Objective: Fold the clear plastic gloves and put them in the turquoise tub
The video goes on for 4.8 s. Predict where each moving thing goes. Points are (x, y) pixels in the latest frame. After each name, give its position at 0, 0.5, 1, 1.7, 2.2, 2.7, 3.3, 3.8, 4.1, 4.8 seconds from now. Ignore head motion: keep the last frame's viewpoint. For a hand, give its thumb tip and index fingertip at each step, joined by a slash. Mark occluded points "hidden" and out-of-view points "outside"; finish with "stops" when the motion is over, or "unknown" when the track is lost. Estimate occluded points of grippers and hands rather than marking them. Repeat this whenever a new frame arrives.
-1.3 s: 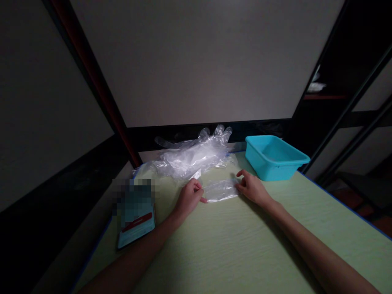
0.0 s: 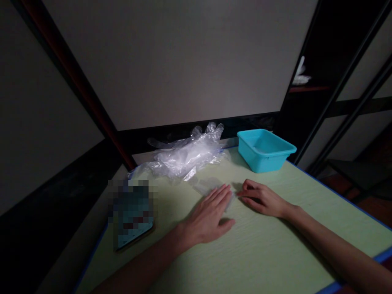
clear plastic glove: (214, 188) (214, 187) (215, 187) (215, 188) (215, 187) (216, 192) (217, 196) (214, 194) (214, 194) (210, 188)
right hand: (245, 199)/(237, 198) (244, 202)/(238, 203) (245, 202)/(240, 204) (244, 202)/(237, 201) (244, 200)/(238, 200) (245, 219)/(249, 224) (247, 200)/(245, 208) (231, 230)/(211, 217) (224, 247)/(202, 216) (215, 213)/(201, 199)

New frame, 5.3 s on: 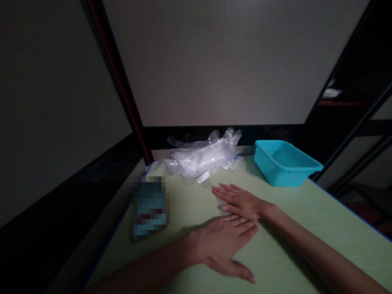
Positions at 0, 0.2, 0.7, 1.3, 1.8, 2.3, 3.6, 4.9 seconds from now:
clear plastic glove: (225, 206) (225, 208) (227, 207) (228, 204) (228, 209) (229, 204) (228, 201) (233, 208)
right hand: (223, 210)/(213, 192) (222, 206)/(213, 188) (220, 200)/(213, 185) (219, 191)/(220, 173) (214, 204)/(215, 172) (212, 191)/(216, 164) (242, 205)/(234, 209) (253, 225)/(252, 229)

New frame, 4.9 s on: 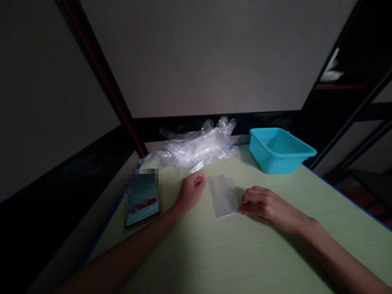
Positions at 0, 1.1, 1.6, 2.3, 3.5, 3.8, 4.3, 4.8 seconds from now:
left hand: (204, 181)/(206, 182) (210, 191)/(216, 190) (211, 193)/(219, 189) (224, 219)/(222, 199) (220, 202)/(220, 199) (218, 194)/(217, 200) (218, 194)/(213, 201) (217, 192)/(212, 201)

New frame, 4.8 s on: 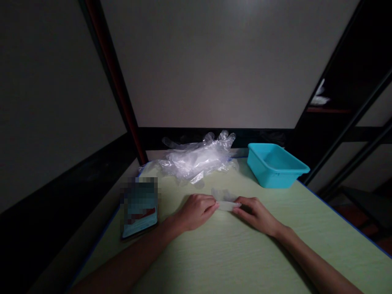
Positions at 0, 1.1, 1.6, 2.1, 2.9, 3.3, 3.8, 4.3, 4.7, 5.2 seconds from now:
clear plastic glove: (226, 201) (221, 196) (217, 198) (220, 202) (220, 204) (220, 203) (221, 199) (220, 198) (221, 197) (224, 200)
left hand: (217, 205)/(212, 213) (215, 203)/(206, 176) (214, 203)/(210, 178) (218, 209)/(223, 194) (217, 212)/(223, 197) (217, 211)/(222, 195) (218, 215)/(221, 192) (217, 213)/(220, 190) (218, 213)/(222, 194) (217, 197)/(215, 203)
right hand: (234, 209)/(236, 214) (224, 202)/(223, 186) (214, 222)/(216, 193) (216, 220)/(218, 191) (216, 221)/(218, 192) (216, 220)/(219, 192) (223, 221)/(223, 191) (226, 207)/(225, 207) (229, 203)/(224, 201) (228, 193)/(228, 196)

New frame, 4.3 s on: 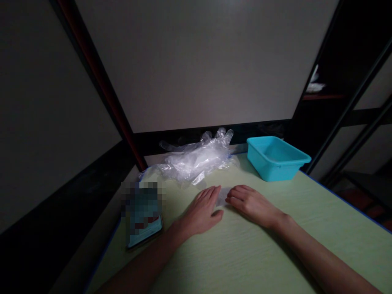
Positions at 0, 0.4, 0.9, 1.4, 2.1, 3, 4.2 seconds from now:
left hand: (221, 212)/(223, 188) (222, 212)/(225, 193) (220, 196)/(218, 202) (221, 196)/(218, 201) (221, 194)/(218, 192) (221, 199)/(223, 189) (222, 197)/(219, 180)
right hand: (230, 205)/(228, 205) (233, 201)/(227, 199) (230, 191)/(230, 194) (234, 185)/(232, 191) (229, 192)/(228, 189) (229, 199)/(226, 189) (230, 196)/(225, 179)

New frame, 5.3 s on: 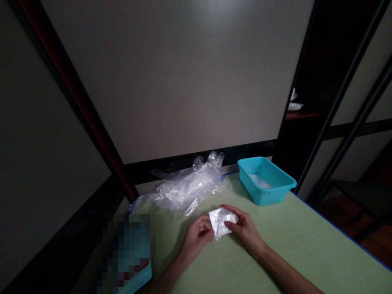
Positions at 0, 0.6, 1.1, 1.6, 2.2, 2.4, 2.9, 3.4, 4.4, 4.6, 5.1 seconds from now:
clear plastic glove: (222, 221) (222, 224) (234, 221) (258, 162) (257, 166) (255, 171) (244, 188) (237, 189) (232, 187) (235, 190) (235, 191)
turquoise plastic tub: (265, 180) (265, 180) (265, 180) (265, 180) (260, 183) (250, 189) (250, 204) (250, 207) (248, 202) (248, 203) (250, 205)
left hand: (217, 232)/(213, 223) (215, 232)/(213, 233) (223, 225)/(222, 218) (246, 178)/(243, 182) (241, 177)/(236, 178) (231, 178)/(228, 178) (228, 182)/(229, 180) (229, 184)/(230, 182) (227, 181)/(226, 180) (227, 181)/(228, 180) (229, 182)/(230, 181)
right hand: (224, 224)/(221, 206) (226, 222)/(228, 200) (235, 214)/(225, 193) (261, 160)/(261, 150) (262, 164)/(259, 155) (261, 171)/(256, 162) (259, 182)/(252, 189) (256, 193)/(247, 202) (246, 197)/(230, 196) (251, 192)/(236, 185) (251, 192)/(249, 194)

